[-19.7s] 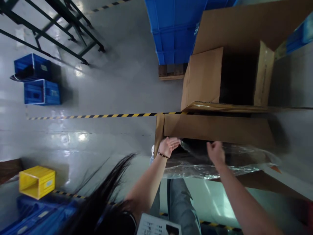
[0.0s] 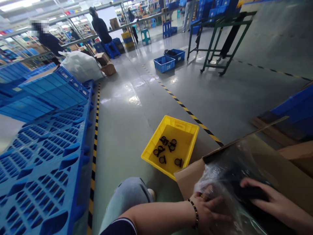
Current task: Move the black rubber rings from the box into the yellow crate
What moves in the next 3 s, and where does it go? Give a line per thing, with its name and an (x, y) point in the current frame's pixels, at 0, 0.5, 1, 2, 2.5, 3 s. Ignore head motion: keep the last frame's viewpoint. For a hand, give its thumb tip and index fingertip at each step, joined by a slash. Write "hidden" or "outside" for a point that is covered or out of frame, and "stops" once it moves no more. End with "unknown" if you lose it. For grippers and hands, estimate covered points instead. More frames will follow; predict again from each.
clear plastic liner bag: (230, 193) (230, 188) (235, 205) (235, 211) (230, 200) (235, 206)
left hand: outside/(231, 218) outside/(230, 217) outside/(229, 214) stops

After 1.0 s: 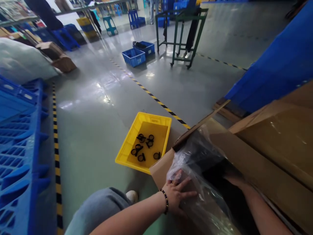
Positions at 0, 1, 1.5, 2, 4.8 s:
clear plastic liner bag: (201, 183) (202, 188) (200, 180) (202, 184) (230, 221)
left hand: (188, 223)/(196, 193) (186, 226)/(195, 193) (186, 226)/(194, 192) (186, 224)/(195, 192) (224, 228)/(213, 165)
right hand: (223, 176)/(222, 178) (213, 181)/(220, 185) unknown

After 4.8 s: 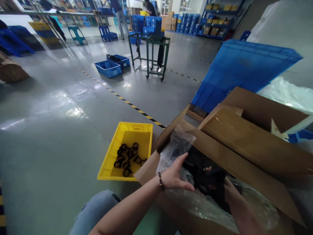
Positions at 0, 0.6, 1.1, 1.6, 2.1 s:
bunch of black rubber rings: (210, 181) (198, 180) (201, 182) (180, 178) (186, 180)
small handful of black rubber rings: hidden (180, 163) (133, 158) (136, 163) (136, 163)
small handful of black rubber rings: hidden hidden hidden (170, 169) (127, 152)
left hand: (195, 191)/(187, 153) (179, 157)/(180, 155) (134, 158)/(136, 153) (168, 161)/(173, 163) (130, 156)/(126, 146)
right hand: (208, 182)/(207, 172) (205, 185)/(201, 174) (208, 183)/(204, 172) (180, 180)/(180, 167) (189, 181)/(182, 167)

